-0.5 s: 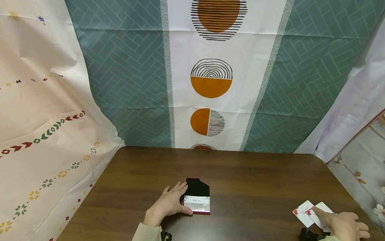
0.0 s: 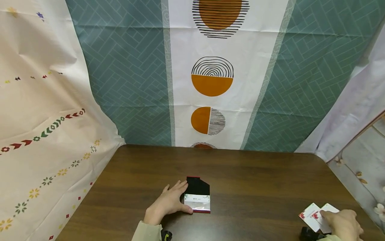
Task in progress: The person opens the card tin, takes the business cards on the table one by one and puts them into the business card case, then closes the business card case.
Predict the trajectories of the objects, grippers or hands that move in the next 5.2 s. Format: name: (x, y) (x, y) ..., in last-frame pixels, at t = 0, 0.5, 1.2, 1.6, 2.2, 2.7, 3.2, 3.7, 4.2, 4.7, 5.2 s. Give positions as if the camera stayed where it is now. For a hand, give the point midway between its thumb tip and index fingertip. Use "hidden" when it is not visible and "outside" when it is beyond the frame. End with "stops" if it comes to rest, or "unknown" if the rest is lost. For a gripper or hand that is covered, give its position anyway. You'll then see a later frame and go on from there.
white business card with red flowers: hidden hidden (272, 174) (243, 169) (209, 178) (200, 187) (198, 192) (197, 193) (196, 198) stops

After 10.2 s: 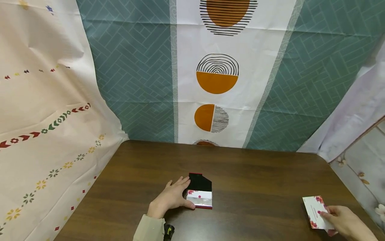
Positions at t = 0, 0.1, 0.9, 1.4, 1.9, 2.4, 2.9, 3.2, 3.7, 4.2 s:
white business card with red flowers: hidden (307, 203) (236, 176) (211, 178) (201, 182) (201, 186) (200, 190) (198, 191) (197, 194) (196, 195)

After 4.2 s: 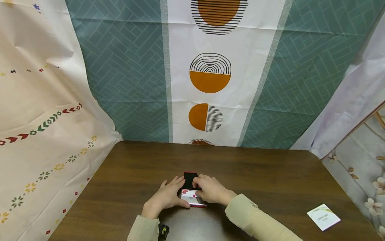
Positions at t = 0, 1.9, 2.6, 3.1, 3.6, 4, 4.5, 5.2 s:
white business card with yellow-green stripe: (324, 217) (318, 215) (314, 213) (292, 198) (272, 184) (242, 177) (215, 178) (195, 185)
right hand: (194, 192) (326, 211) (320, 209) unknown

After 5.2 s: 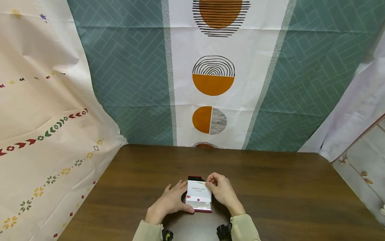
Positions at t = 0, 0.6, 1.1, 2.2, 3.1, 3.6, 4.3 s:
red business card case: (199, 203) (199, 203) (199, 203) (197, 194) (196, 193) (197, 195) (197, 200)
white business card with yellow-green stripe: (199, 189) (199, 195) (198, 198) stops
right hand: (205, 184) (205, 190) (203, 197) (202, 191) (204, 189) (207, 186) (205, 189)

